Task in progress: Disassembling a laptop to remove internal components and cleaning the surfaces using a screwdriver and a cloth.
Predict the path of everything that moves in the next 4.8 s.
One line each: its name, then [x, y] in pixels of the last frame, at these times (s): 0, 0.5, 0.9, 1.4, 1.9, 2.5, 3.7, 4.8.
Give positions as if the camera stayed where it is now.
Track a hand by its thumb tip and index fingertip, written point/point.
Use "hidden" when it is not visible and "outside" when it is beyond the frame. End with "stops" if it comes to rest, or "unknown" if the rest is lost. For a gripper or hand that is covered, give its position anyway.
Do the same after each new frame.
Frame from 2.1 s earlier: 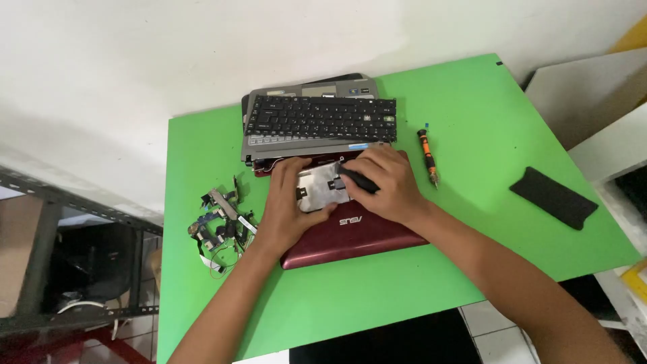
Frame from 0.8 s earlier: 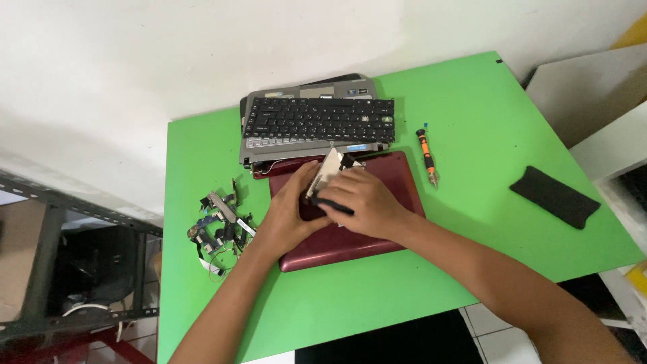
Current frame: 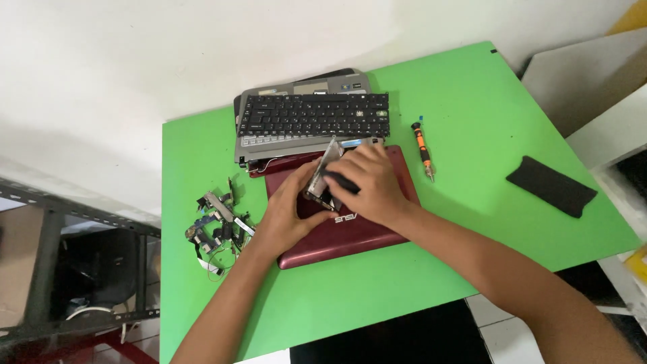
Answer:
silver laptop hard drive: [327, 174] [330, 162] [328, 160] [323, 160] [324, 163] [327, 171] [325, 155] [296, 140]
black cleaning cloth: [342, 182] [355, 165] [353, 168] [351, 170] [345, 168] [366, 177] [338, 181] [367, 183]
left hand: [336, 217]/[317, 162] [313, 198]/[315, 167] [324, 194]/[319, 174] [317, 193]/[314, 176] [312, 189]/[312, 175] [328, 206]/[298, 151] [324, 203]/[305, 158] [282, 169]/[280, 148]
right hand: [327, 177]/[326, 170] [344, 153]/[348, 148] [338, 156]/[345, 149] [331, 167]/[334, 157] [337, 159]/[340, 151] [350, 152]/[352, 142] [326, 176]/[327, 173] [357, 147]/[350, 144]

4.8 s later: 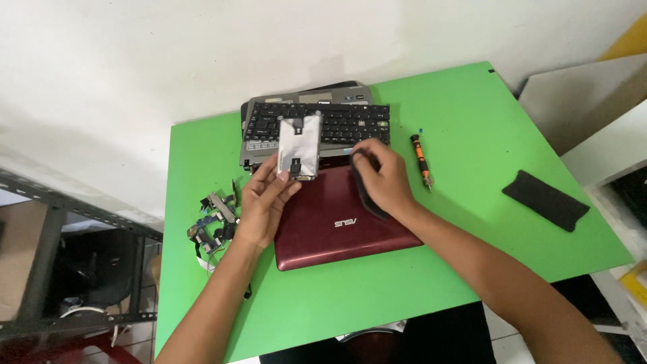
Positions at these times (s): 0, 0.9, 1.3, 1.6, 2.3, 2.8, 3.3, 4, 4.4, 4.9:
silver laptop hard drive: [299, 147] [307, 174] [311, 176] [318, 191] [317, 207] [326, 204] [325, 203] [325, 201] [322, 199] [310, 187]
black cleaning cloth: [366, 190] [350, 195] stops
orange and black screwdriver: [422, 162] [420, 162] [420, 163] [423, 110] [373, 167] [370, 169] [373, 164] [366, 166] [362, 176] [365, 172]
left hand: [285, 174]/[284, 154] [321, 199]/[306, 179] [317, 192]/[310, 184] [322, 198]/[317, 189] [319, 204]/[299, 197] [323, 199]/[304, 185] [322, 199]/[304, 184] [320, 197]/[304, 183] [316, 194]/[300, 181] [297, 180]/[282, 174]
right hand: [357, 156]/[351, 153] [379, 130]/[380, 139] [412, 159]/[423, 161] [424, 105]/[430, 108] [378, 169]/[367, 158] [373, 173]/[367, 161] [378, 166]/[370, 155] [368, 169]/[362, 163] [355, 176]/[358, 171] [352, 170]/[365, 170]

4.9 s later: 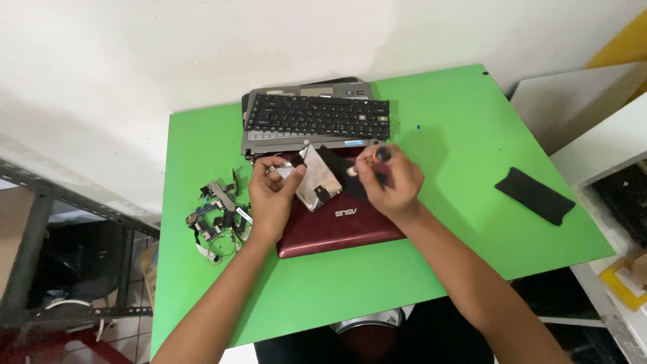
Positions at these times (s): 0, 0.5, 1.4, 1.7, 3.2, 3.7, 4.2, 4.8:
silver laptop hard drive: [311, 178] [311, 169] [334, 187] [338, 191] [320, 173] [302, 165] [304, 164] [295, 171]
orange and black screwdriver: [369, 162] [364, 175] [403, 153] [414, 153] [374, 146] [410, 147] [409, 152] [408, 157]
left hand: [299, 170]/[284, 164] [299, 173]/[294, 158] [330, 195]/[318, 187] [334, 200]/[327, 192] [311, 177]/[303, 155] [296, 164]/[287, 157] [295, 166]/[283, 156] [289, 182]/[283, 162]
right hand: [356, 159]/[369, 160] [351, 160]/[341, 159] [393, 137]/[381, 155] [410, 138]/[393, 154] [363, 147]/[373, 153] [400, 147]/[414, 147] [379, 133]/[379, 132] [341, 183]/[342, 176]

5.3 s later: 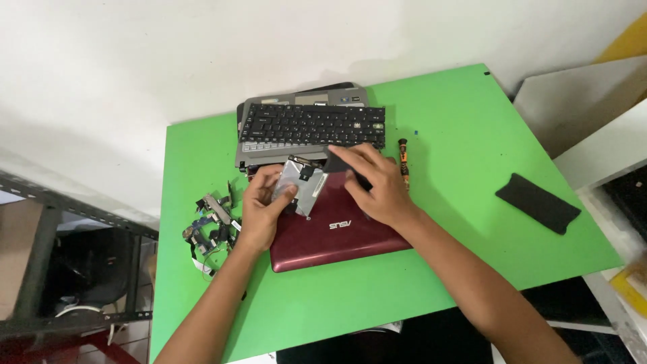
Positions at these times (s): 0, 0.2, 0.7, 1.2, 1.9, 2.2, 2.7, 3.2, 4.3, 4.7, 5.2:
silver laptop hard drive: [300, 186] [307, 195] [307, 199] [308, 200] [310, 201] [309, 201] [311, 203] [311, 203] [310, 203] [310, 204] [306, 191]
black cleaning cloth: [348, 170] [347, 192] [348, 210] [350, 210] [360, 203] [358, 203] [362, 207] [357, 213] [359, 210] [358, 210] [364, 185]
left hand: [298, 188]/[290, 169] [308, 198]/[304, 175] [309, 202]/[310, 179] [309, 201]/[309, 178] [310, 202]/[311, 180] [308, 200]/[309, 179] [311, 205]/[313, 183] [311, 203]/[312, 182] [310, 202]/[312, 180] [311, 202]/[312, 181] [304, 190]/[300, 171]
right hand: [352, 170]/[330, 148] [330, 178]/[321, 164] [330, 182]/[329, 188] [325, 185]/[323, 181] [330, 183]/[326, 176] [329, 182]/[325, 175] [330, 186]/[327, 176] [336, 187]/[330, 180] [332, 189]/[329, 177] [333, 188]/[326, 177] [350, 166]/[350, 131]

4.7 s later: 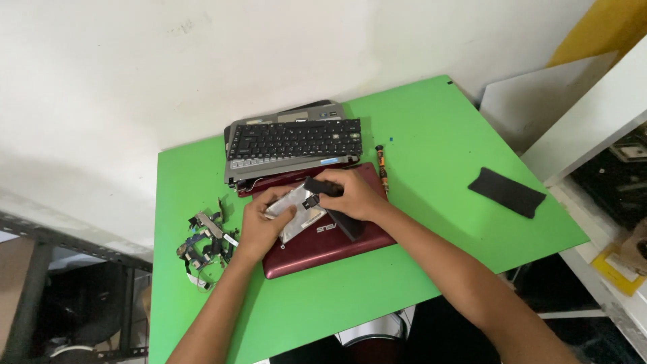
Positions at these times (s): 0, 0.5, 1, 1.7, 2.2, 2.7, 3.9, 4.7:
silver laptop hard drive: [296, 211] [292, 200] [288, 199] [291, 186] [294, 181] [298, 189] [283, 193] [296, 192]
black cleaning cloth: [339, 209] [341, 186] [340, 170] [360, 180] stops
left hand: [297, 209]/[297, 190] [289, 199]/[285, 181] [287, 196]/[271, 187] [285, 194]/[266, 180] [282, 193]/[265, 169] [291, 201]/[281, 179] [270, 193]/[258, 175] [272, 188]/[267, 182]
right hand: [317, 195]/[310, 186] [330, 173]/[327, 142] [334, 171]/[333, 154] [311, 185]/[308, 172] [311, 174]/[307, 167] [311, 183]/[308, 178] [302, 197]/[297, 186] [307, 193]/[305, 185]

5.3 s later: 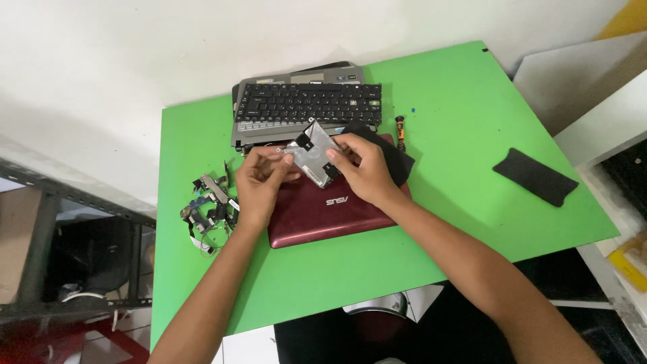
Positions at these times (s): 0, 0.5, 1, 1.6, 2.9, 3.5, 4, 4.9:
silver laptop hard drive: [315, 154] [316, 153] [317, 153] [318, 165] [317, 169] stops
left hand: [291, 158]/[283, 152] [290, 157]/[282, 153] [290, 157]/[287, 150] [300, 171]/[286, 136] [294, 162]/[290, 146] [303, 165]/[296, 147] stops
right hand: [328, 151]/[327, 147] [329, 150]/[328, 145] [331, 146]/[325, 136] [316, 191]/[320, 149] [318, 167]/[316, 180] stops

